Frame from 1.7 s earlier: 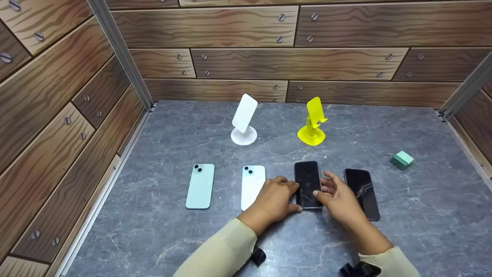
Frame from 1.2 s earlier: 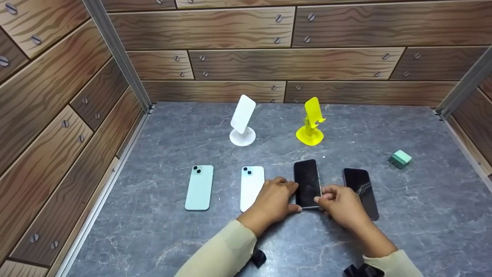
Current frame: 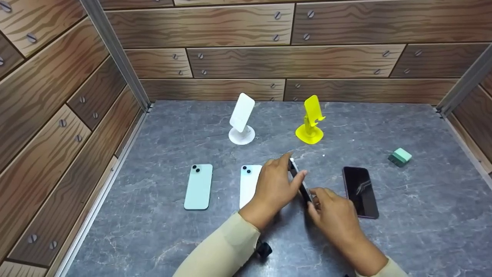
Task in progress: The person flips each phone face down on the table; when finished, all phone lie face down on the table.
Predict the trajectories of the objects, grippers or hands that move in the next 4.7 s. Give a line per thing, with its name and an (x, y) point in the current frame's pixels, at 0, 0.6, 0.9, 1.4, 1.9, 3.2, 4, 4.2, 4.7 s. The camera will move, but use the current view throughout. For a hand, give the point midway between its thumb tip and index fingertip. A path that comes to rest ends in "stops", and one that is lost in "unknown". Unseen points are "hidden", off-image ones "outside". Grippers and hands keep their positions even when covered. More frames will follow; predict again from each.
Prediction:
white phone: (301, 182) (304, 181) (305, 182) (307, 185) (308, 188) (309, 192) (313, 191) stops
left hand: (303, 164) (300, 165) (300, 165) (301, 165) (301, 172) (304, 184) stops
right hand: (314, 198) (308, 200) (317, 198) (321, 197) (320, 201) (319, 205) (352, 191) (377, 190) (378, 195)

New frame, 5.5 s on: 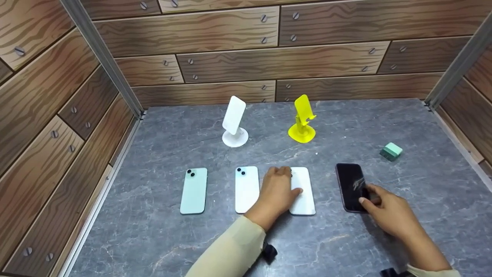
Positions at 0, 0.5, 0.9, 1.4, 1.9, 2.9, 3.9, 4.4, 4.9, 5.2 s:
left hand: (302, 181) (331, 192) (343, 197) (354, 203) (352, 204) (351, 206) (340, 167) stops
right hand: (367, 192) (367, 193) (366, 194) (367, 194) (366, 193) (370, 198) (358, 202) (353, 206) (357, 203) (361, 203)

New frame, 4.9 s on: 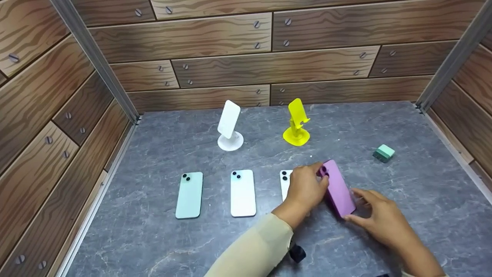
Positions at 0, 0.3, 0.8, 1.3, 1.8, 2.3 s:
pink phone: (338, 189) (340, 190) (342, 189) (345, 190) (350, 194) (353, 196)
left hand: (330, 171) (331, 171) (335, 172) (335, 176) (338, 180) (342, 183)
right hand: (351, 204) (355, 205) (356, 205) (358, 207) (363, 209) (367, 211)

